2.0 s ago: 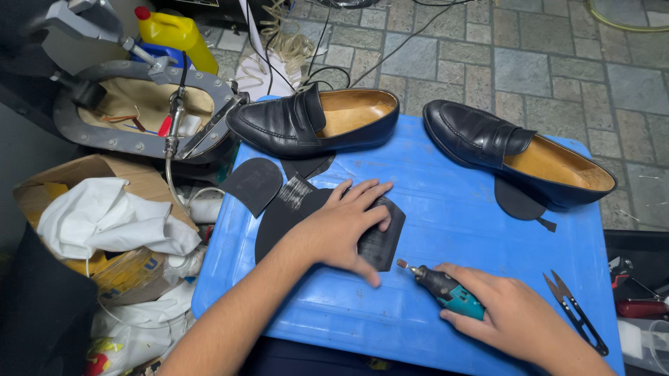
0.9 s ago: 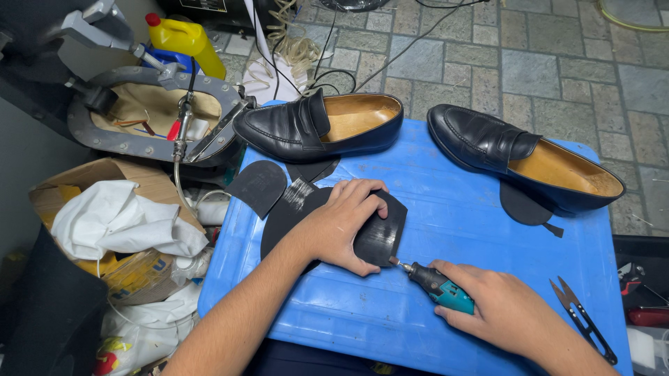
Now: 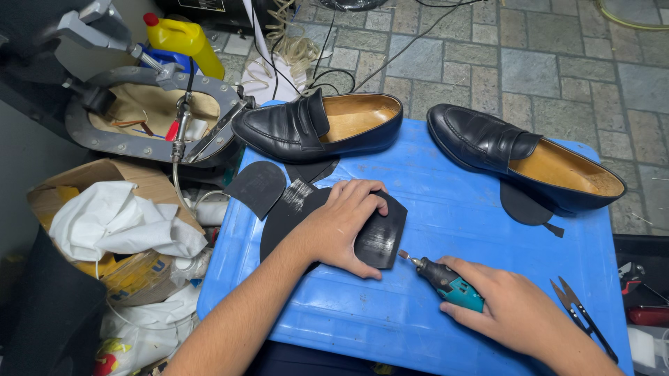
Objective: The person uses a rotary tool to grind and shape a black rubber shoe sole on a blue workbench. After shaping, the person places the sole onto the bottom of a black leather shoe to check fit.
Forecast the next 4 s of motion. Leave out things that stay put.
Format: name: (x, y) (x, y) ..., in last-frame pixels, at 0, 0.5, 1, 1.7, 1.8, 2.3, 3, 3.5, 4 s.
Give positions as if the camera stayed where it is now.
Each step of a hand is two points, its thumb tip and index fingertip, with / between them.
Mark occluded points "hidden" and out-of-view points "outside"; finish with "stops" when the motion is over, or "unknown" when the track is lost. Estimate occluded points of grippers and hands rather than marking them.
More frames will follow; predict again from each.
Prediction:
teal and black rotary tool: (452, 285) (441, 290) (439, 298) (452, 278) (451, 277) (446, 282) (447, 277) (439, 294) (438, 302)
black rubber half sole: (373, 233) (374, 234) (374, 235) (367, 254) stops
left hand: (374, 279)/(381, 211) (375, 278)/(394, 191) (376, 276)/(394, 188) (396, 222)/(392, 220) (396, 221)/(393, 220) (395, 221)/(390, 222) (391, 217)/(389, 221) (389, 213)/(388, 218) (390, 210)/(388, 217)
right hand: (441, 311)/(437, 261) (440, 313)/(430, 262) (438, 323)/(428, 274) (442, 300)/(440, 248) (440, 299)/(438, 247) (437, 304)/(433, 252) (439, 298)/(435, 250) (433, 317)/(422, 268) (436, 326)/(429, 280)

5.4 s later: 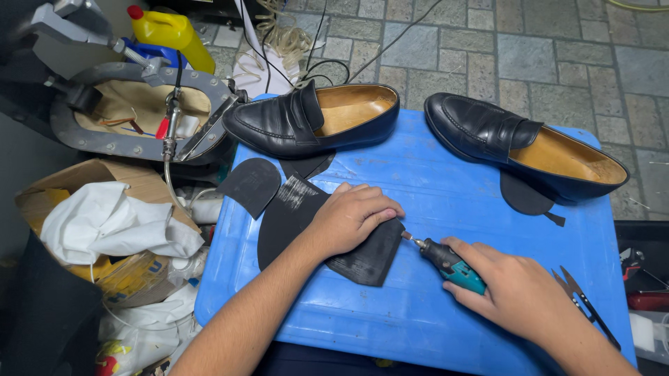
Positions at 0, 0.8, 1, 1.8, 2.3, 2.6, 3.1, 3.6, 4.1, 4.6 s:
teal and black rotary tool: (455, 266) (447, 266) (444, 274) (439, 277) (441, 278) (440, 284) (438, 296) (437, 311) (454, 263) (453, 263)
right hand: (445, 288)/(443, 236) (438, 289)/(433, 238) (437, 298)/(427, 246) (434, 300)/(423, 248) (435, 302)/(426, 248) (435, 311)/(427, 258) (436, 321)/(427, 275) (436, 335)/(419, 288) (445, 286)/(444, 234) (442, 288)/(438, 237)

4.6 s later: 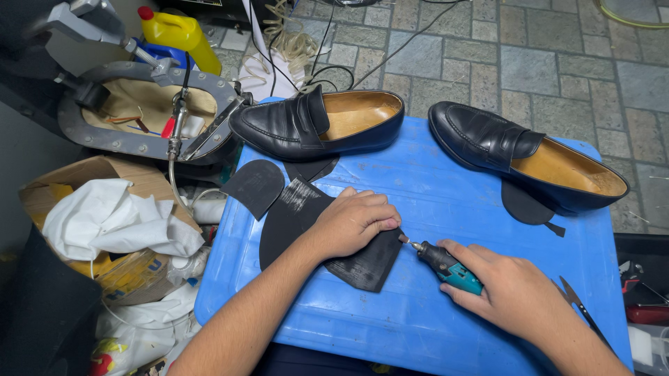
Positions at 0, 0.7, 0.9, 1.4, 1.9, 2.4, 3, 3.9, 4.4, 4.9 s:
teal and black rotary tool: (452, 267) (451, 267) (449, 267) (448, 274) (447, 275) (442, 287) (447, 277) (453, 270) (438, 264) (435, 263)
left hand: (396, 224)/(395, 228) (395, 223)/(395, 228) (396, 223)/(395, 228) (395, 223)/(395, 228) (394, 220)/(395, 225) (393, 219)/(393, 224) (394, 218)/(394, 222) (389, 215)/(383, 218) stops
right hand: (441, 292)/(438, 241) (439, 289)/(437, 239) (439, 291)/(435, 241) (438, 296)/(434, 245) (435, 296)/(432, 246) (433, 309)/(427, 258) (434, 300)/(432, 248) (441, 295)/(439, 250) (428, 285)/(428, 242) (427, 286)/(426, 241)

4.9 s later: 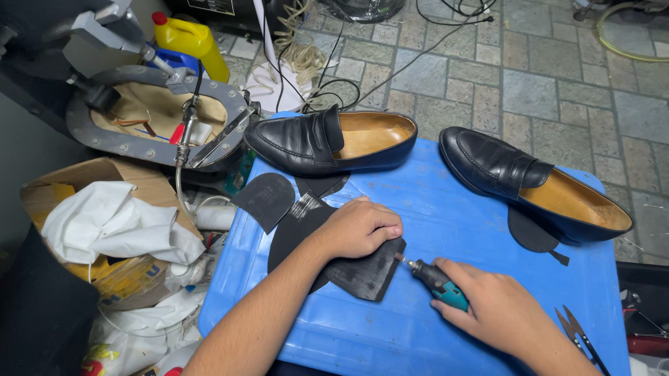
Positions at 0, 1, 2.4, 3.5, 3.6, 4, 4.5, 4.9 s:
teal and black rotary tool: (441, 285) (436, 296) (444, 297) (436, 309) (436, 310) stops
right hand: (433, 308)/(432, 262) (434, 321)/(427, 276) (440, 324)/(435, 273) (438, 335)/(429, 287) (439, 337)/(427, 289) (438, 337)/(424, 290) stops

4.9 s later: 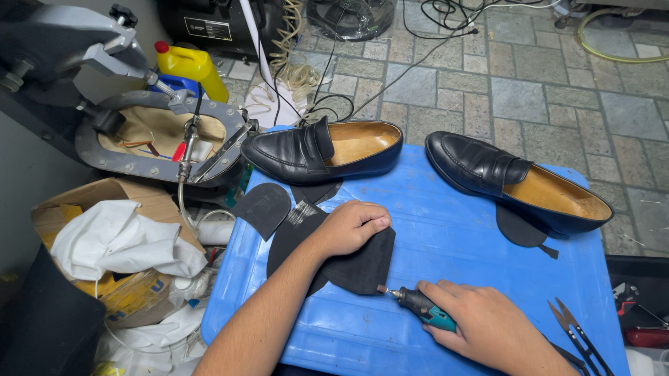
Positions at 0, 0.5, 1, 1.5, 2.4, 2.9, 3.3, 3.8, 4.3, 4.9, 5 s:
teal and black rotary tool: (426, 308) (433, 318) (444, 280) (440, 280) (437, 284) (439, 278) (438, 279) (438, 279) (437, 280) (434, 284) (434, 285)
left hand: (388, 223)/(383, 228) (388, 222)/(383, 226) (391, 237)/(389, 243) (393, 241)/(387, 246) (393, 240)/(391, 247) stops
right hand: (427, 331)/(414, 288) (432, 340)/(420, 298) (432, 302)/(435, 256) (430, 301)/(432, 254) (429, 305)/(429, 259) (427, 300)/(430, 254) (428, 300)/(430, 254) (427, 301)/(428, 254) (428, 301)/(428, 253) (431, 306)/(425, 259) (430, 308)/(429, 268)

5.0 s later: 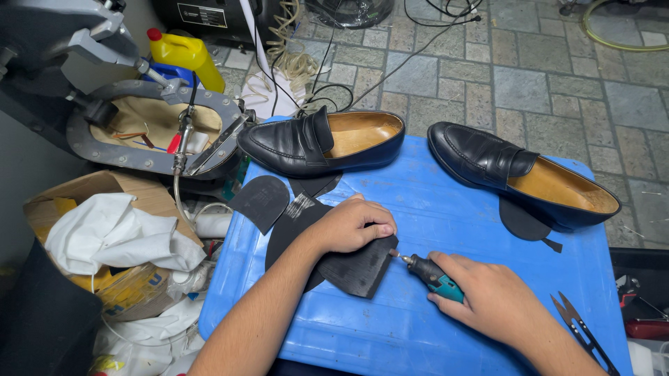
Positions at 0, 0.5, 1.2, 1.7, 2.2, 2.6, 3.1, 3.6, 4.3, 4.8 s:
teal and black rotary tool: (436, 279) (435, 279) (431, 290) (431, 286) (428, 291) (430, 289) (428, 294) (427, 297) (458, 298) (448, 290)
black rubber half sole: (356, 260) (356, 260) (358, 260) (358, 260) (358, 259) (358, 259) (359, 259) (359, 258) (371, 246) (371, 243)
left hand: (392, 232)/(393, 236) (392, 230)/(393, 236) (393, 229)/(392, 233) (392, 228)/(392, 230) (391, 226)/(391, 229) (391, 227)/(391, 229) (392, 225)/(391, 228) (391, 223)/(390, 226) (375, 294)/(384, 219) (368, 286)/(394, 202)
right hand: (431, 302)/(431, 261) (427, 301)/(428, 258) (425, 313)/(423, 269) (423, 308)/(423, 262) (423, 315)/(421, 274) (427, 312)/(419, 263) (429, 319)/(420, 274) (428, 319)/(416, 275) (448, 322)/(446, 277) (436, 314)/(434, 265)

